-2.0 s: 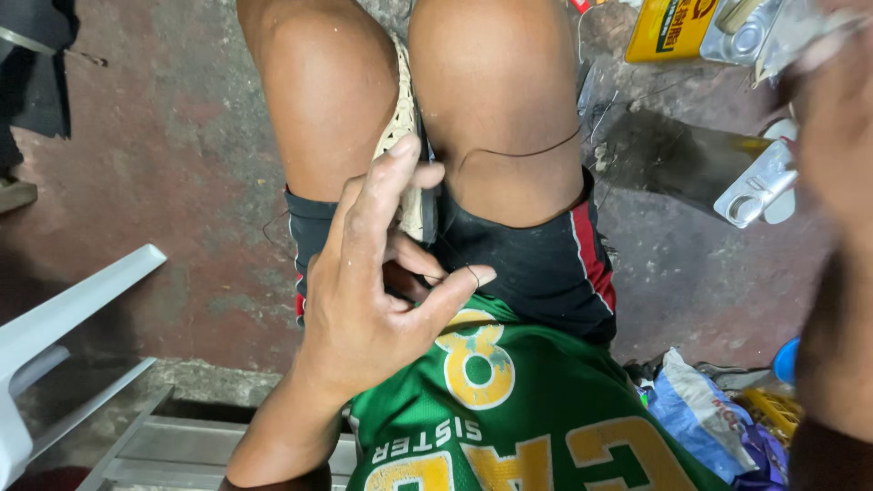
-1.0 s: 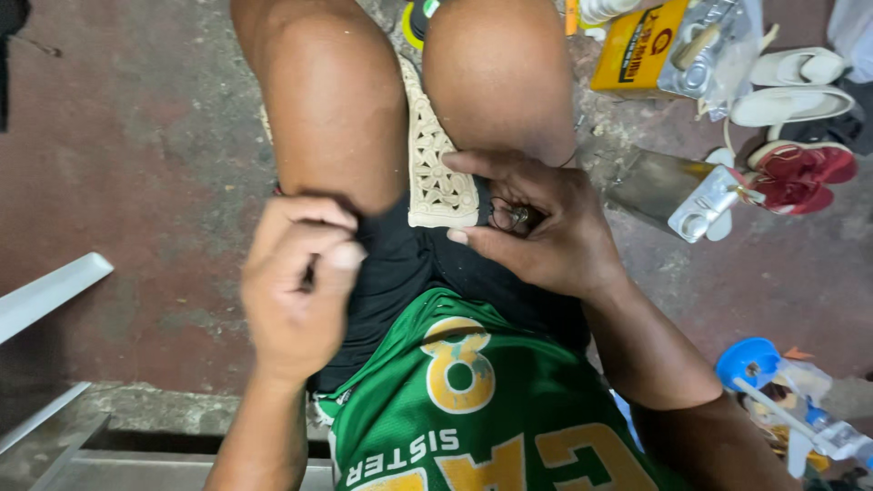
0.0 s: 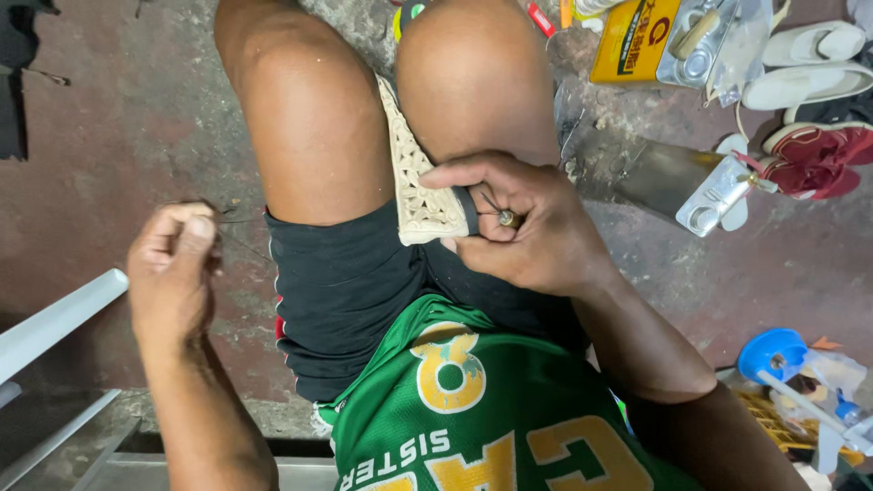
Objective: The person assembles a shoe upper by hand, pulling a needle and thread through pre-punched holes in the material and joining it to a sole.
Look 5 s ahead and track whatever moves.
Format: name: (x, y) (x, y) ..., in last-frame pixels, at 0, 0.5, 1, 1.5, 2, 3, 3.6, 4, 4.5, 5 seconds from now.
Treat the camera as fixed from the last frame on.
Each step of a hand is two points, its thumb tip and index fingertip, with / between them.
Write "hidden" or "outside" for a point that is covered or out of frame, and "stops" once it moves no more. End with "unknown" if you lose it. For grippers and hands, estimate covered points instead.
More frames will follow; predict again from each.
cream perforated shoe with black sole: (417, 188) (438, 165) (433, 161) (431, 145) (438, 157) (443, 160) (428, 155) (436, 156) (433, 167) (431, 169)
stitching awl with brass handle: (506, 217) (542, 219) (555, 224) (495, 208) (508, 211) (543, 208) (540, 207) (535, 212) (569, 204) (563, 184)
black sewing thread: (235, 215) (266, 207) (318, 194) (314, 188) (398, 199) (224, 226) (283, 216) (300, 207) (537, 194) (600, 103)
left hand: (204, 224)/(193, 238) (427, 226)/(412, 200) (425, 217)/(385, 244) (414, 202)/(396, 221) (311, 199)/(300, 245) (174, 225)/(169, 244) (408, 216)/(392, 224) (396, 212)/(397, 195) (404, 224)/(390, 210) (413, 225)/(361, 237)
right hand: (456, 240)/(428, 178) (483, 243)/(465, 170) (507, 266)/(516, 122) (456, 231)/(451, 156) (457, 230)/(449, 164) (474, 225)/(467, 164) (465, 229)/(462, 160) (464, 232)/(463, 153) (525, 214)/(534, 213) (549, 197)/(549, 219)

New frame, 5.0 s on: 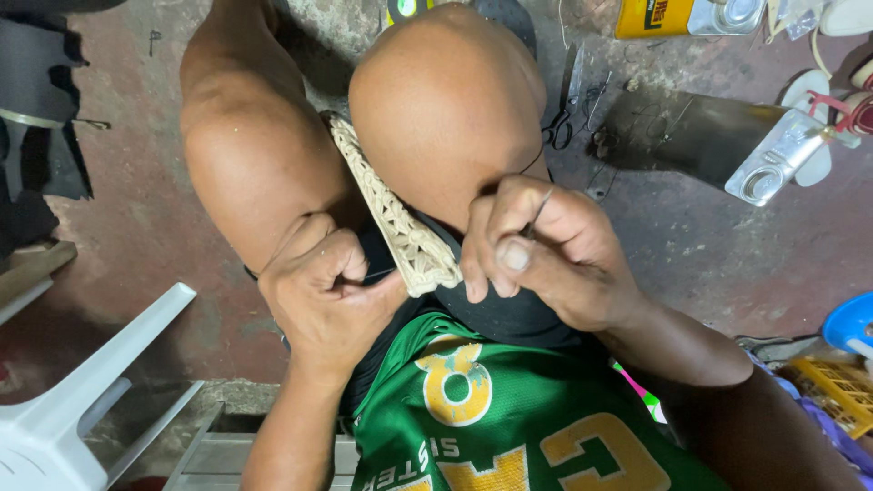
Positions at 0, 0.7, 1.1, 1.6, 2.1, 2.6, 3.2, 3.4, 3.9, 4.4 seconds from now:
cream perforated shoe with black sole: (393, 218) (396, 220) (354, 205) (352, 202) (337, 201) (323, 183) (366, 208) stops
stitching awl with brass handle: (529, 225) (549, 198) (516, 249) (501, 316) (424, 329) (372, 278) (510, 265) (499, 261) (489, 254) (433, 261)
black sewing thread: (532, 161) (479, 248) (475, 215) (469, 172) stops
left hand: (399, 260)/(343, 284) (398, 270)/(371, 263) (400, 272)/(387, 240) (271, 308)/(301, 225) (288, 319)/(303, 226) (351, 292)/(337, 239) (412, 297)/(388, 256) (411, 304)/(385, 261) (414, 297)/(388, 259) (410, 290)/(388, 253)
right hand: (511, 245)/(519, 261) (518, 207)/(528, 233) (537, 216)/(500, 221) (444, 307)/(420, 284) (372, 321)/(323, 305) (425, 292)/(381, 270) (461, 267)/(433, 262) (451, 277)/(434, 272) (441, 271)/(430, 267) (459, 260)/(430, 250)

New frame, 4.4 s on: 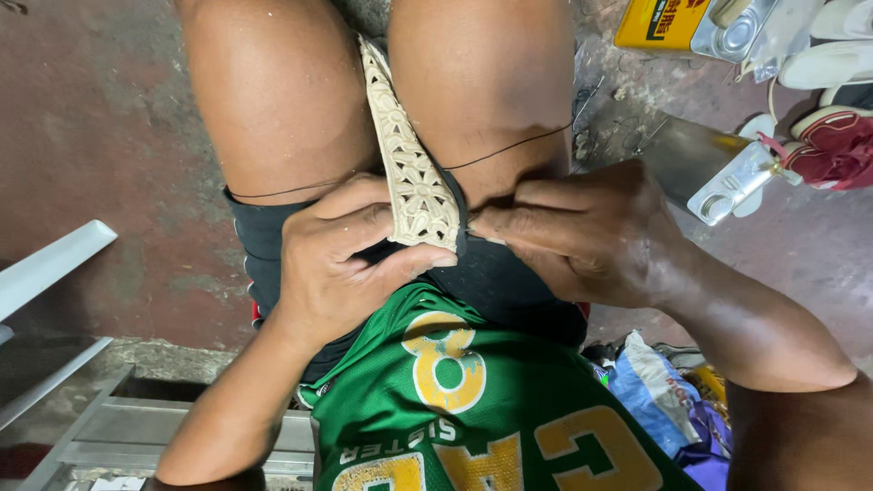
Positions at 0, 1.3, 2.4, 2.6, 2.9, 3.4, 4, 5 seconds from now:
cream perforated shoe with black sole: (412, 164) (429, 148) (427, 151) (423, 158) (418, 157) (411, 156) (422, 167) (426, 164)
stitching awl with brass handle: (473, 233) (577, 194) (517, 227) (514, 228) (510, 229) (504, 231) hidden (503, 230)
black sewing thread: (505, 149) (347, 213) (523, 133) (520, 135) (513, 134) (510, 132) (513, 136) (495, 130)
left hand: (445, 260)/(429, 216) (137, 244)/(121, 243) (435, 223)/(449, 217) (435, 233)/(448, 225) (432, 237)/(443, 230) (433, 236)/(446, 223) (439, 248)/(447, 240) (495, 254)/(424, 217)
right hand: (499, 236)/(476, 220) (521, 207)/(526, 207) (544, 232)/(526, 222) (541, 239)/(524, 221) (539, 241)/(521, 225) (531, 240)/(519, 226) (508, 258)/(524, 239) (525, 246)/(590, 229)

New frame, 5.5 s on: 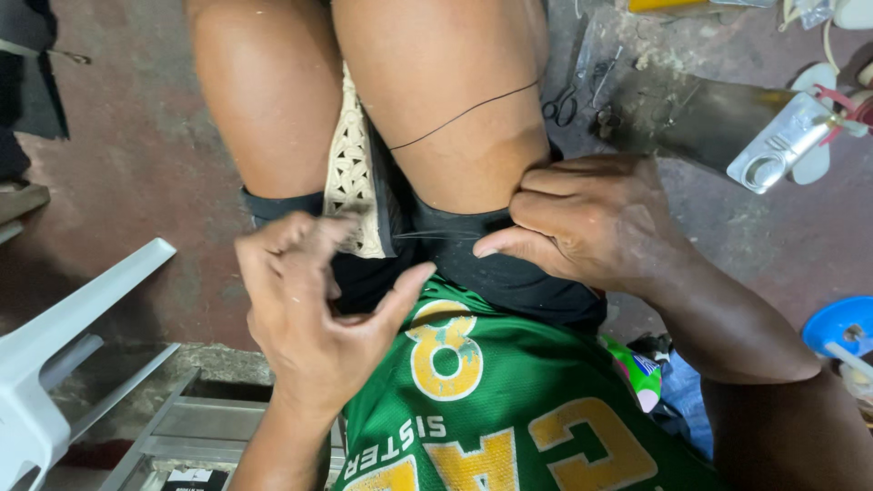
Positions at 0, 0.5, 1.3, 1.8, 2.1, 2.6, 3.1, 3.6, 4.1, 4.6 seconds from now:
cream perforated shoe with black sole: (359, 177) (359, 177) (359, 177) (359, 177) (359, 177) (359, 177) (337, 180) (388, 143) (377, 166) (376, 175)
stitching awl with brass handle: (467, 236) (451, 274) (437, 254) (403, 255) (414, 255) (432, 256) (390, 255) (525, 205) (488, 201) (492, 198)
black sewing thread: (461, 115) (466, 106) (456, 111) (474, 123) (450, 189) (462, 166) (469, 168) (384, 173) (306, 177) (266, 216)
left hand: (421, 272)/(334, 224) (399, 242)/(385, 237) (261, 231)/(253, 179) (409, 271)/(343, 174) (423, 285)/(351, 174) (423, 275)/(337, 157) (299, 261)/(279, 195) (323, 244)/(317, 248) (354, 220)/(319, 228) (282, 248)/(254, 283)
right hand: (488, 254)/(553, 226) (448, 313)/(474, 254) (410, 280)/(413, 277) (396, 252)/(416, 241) (623, 108)/(621, 88) (469, 244)/(444, 200) (390, 274)/(368, 181) (465, 226)/(440, 144) (433, 225)/(403, 151) (434, 238)/(393, 164)

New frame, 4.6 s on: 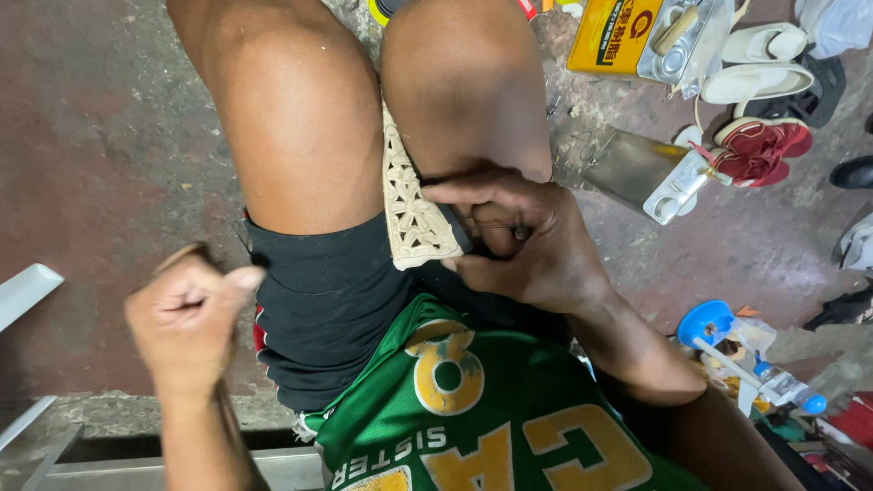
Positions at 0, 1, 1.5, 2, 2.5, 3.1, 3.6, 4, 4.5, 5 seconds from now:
cream perforated shoe with black sole: (413, 205) (435, 194) (434, 205) (437, 198) (436, 197) (427, 208) (427, 208) (433, 209) (427, 182) (380, 182)
stitching awl with brass handle: (520, 232) (542, 245) (530, 259) (492, 257) (502, 245) (569, 234) (578, 221) (610, 168) (597, 198) (581, 252)
black sewing thread: (243, 235) (449, 204) (579, 186) (575, 183) (578, 174) (546, 236) (624, 145) (563, 230) (657, 150) (623, 212)
left hand: (262, 271)/(225, 312) (427, 249)/(400, 242) (420, 250)/(408, 265) (406, 229)/(405, 242) (388, 255)/(380, 248) (428, 248)/(385, 260) (416, 248)/(374, 274) (416, 261)/(379, 282) (434, 250)/(413, 227) (329, 258)/(342, 192)
right hand: (454, 266)/(426, 194) (484, 265)/(466, 194) (481, 293)/(473, 173) (464, 295)/(472, 194) (463, 271)/(461, 206) (525, 243)/(529, 237) (556, 218)/(556, 241) (564, 180)/(570, 217) (550, 203)/(552, 231) (520, 257)/(525, 231)

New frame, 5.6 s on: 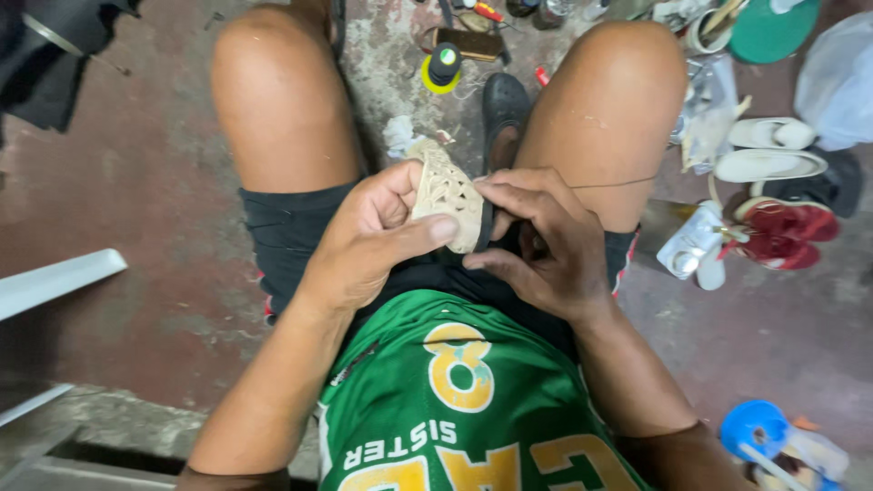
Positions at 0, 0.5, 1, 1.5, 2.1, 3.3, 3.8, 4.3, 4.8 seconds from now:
cream perforated shoe with black sole: (450, 198) (458, 199) (470, 178) (474, 123) (442, 112) (434, 113) (441, 120) (439, 129) (432, 131)
stitching awl with brass handle: (532, 243) (542, 243) (609, 230) (685, 216) (542, 281) (551, 224) (542, 225) (493, 221) (497, 226)
left hand: (441, 221)/(453, 196) (460, 209)/(458, 202) (473, 229)/(484, 189) (407, 242)/(442, 154) (411, 238)/(425, 150) (458, 232)/(448, 191) (468, 241)/(456, 204) (480, 238)/(461, 198) (487, 242)/(468, 188)
right hand: (458, 264)/(482, 189) (475, 246)/(501, 189) (468, 269)/(492, 213) (677, 205)/(649, 211) (500, 260)/(487, 229) (511, 220)/(491, 202) (509, 220)/(494, 210) (524, 221)/(503, 208) (521, 228)/(505, 211)

